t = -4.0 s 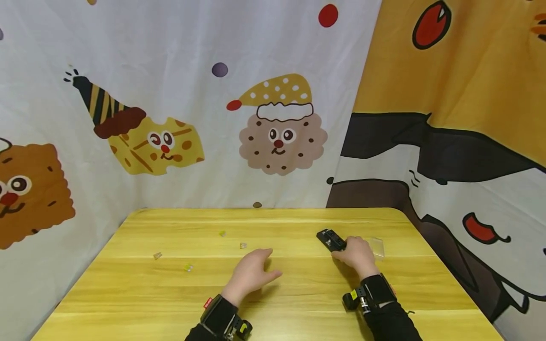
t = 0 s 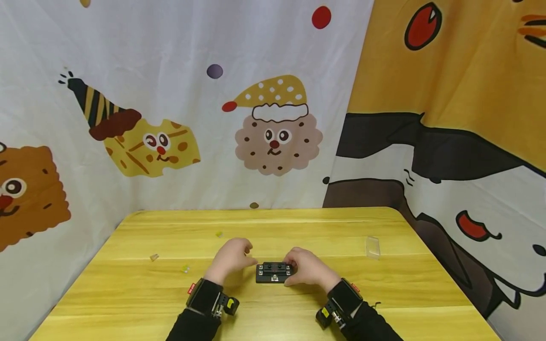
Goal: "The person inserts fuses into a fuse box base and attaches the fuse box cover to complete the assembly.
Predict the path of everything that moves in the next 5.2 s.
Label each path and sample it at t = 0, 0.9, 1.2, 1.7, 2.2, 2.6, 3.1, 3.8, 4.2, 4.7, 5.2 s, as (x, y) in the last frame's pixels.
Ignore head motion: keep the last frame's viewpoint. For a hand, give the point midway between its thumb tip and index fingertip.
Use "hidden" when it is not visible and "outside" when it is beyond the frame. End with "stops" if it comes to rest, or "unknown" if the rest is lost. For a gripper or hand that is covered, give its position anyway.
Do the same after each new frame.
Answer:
small brownish blade fuse: (240, 246) (240, 246) (240, 246) (240, 246) (242, 247) (242, 246) (243, 247) (250, 244) (258, 247) (269, 253) (280, 259)
left hand: (257, 257) (235, 247) (238, 248) (240, 246) (240, 246) (240, 246) (242, 247) (250, 245) (259, 247) (271, 253) (281, 259)

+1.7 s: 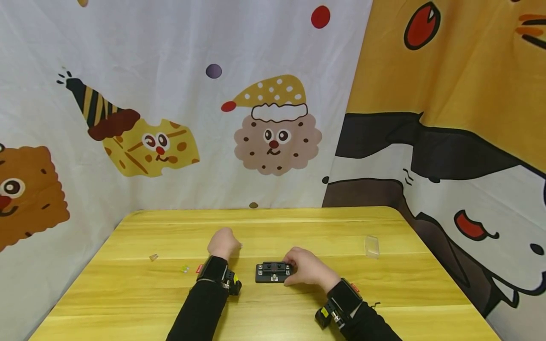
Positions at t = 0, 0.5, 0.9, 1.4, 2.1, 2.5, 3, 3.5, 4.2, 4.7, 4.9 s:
small brownish blade fuse: (240, 246) (241, 247) (242, 246) (242, 247) (250, 244) (257, 247) (268, 253) (279, 259) (282, 262) hidden hidden
left hand: (239, 246) (240, 246) (240, 246) (242, 247) (250, 245) (258, 247) (270, 253) (281, 258) stops

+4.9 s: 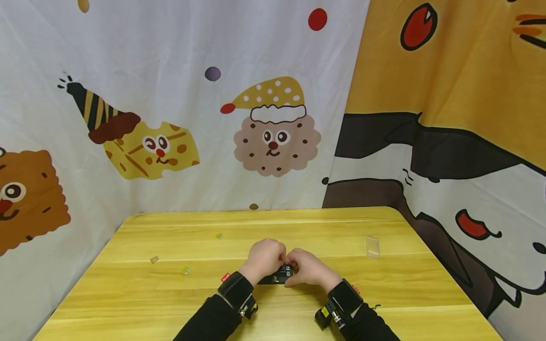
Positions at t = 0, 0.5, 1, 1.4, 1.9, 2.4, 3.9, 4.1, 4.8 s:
left hand: (284, 262) (283, 263) (284, 264) (283, 265) (284, 265) (283, 265) (248, 261) (238, 261) (202, 258)

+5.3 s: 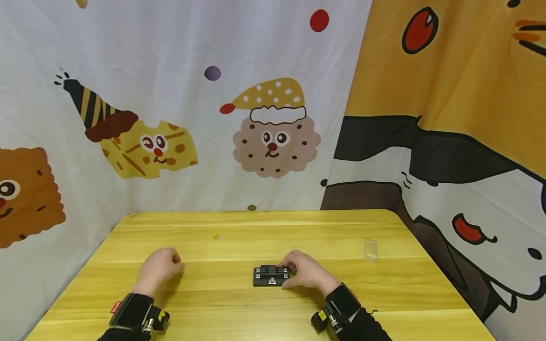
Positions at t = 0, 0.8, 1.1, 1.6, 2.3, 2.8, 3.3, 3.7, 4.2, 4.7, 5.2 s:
small yellow blade fuse: (183, 271) (183, 271) (183, 271) (184, 271) (184, 271) (185, 272) (185, 272) (184, 273) (189, 265) (207, 266) (225, 267)
left hand: (181, 266) (180, 272) (180, 272) (180, 272) (182, 272) (183, 272) (182, 273) (180, 274) (184, 268) (205, 265) (225, 266)

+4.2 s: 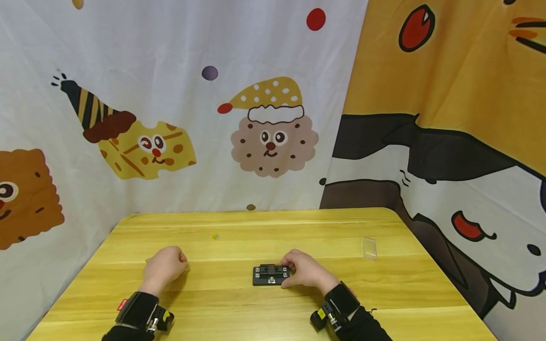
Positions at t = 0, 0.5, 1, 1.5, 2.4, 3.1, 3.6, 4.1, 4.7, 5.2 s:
small yellow blade fuse: (188, 265) (205, 265) (224, 266) (248, 267) (275, 269) (279, 269) hidden hidden hidden hidden
left hand: (183, 269) (204, 265) (224, 266) (248, 266) (277, 269) (282, 269) stops

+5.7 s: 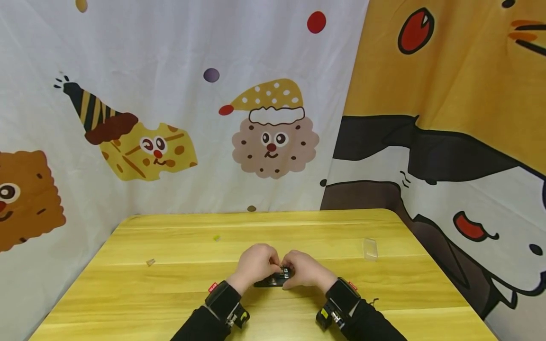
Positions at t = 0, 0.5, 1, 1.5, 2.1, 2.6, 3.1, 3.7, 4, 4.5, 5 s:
small yellow blade fuse: (217, 238) (217, 238) hidden hidden hidden (217, 239) (219, 240) (219, 241) (219, 241) (229, 239) (244, 242)
left hand: (280, 269) (249, 251) (228, 241) (219, 234) (219, 238) (218, 239) (217, 242) (217, 242) (218, 241) (229, 237) (244, 240)

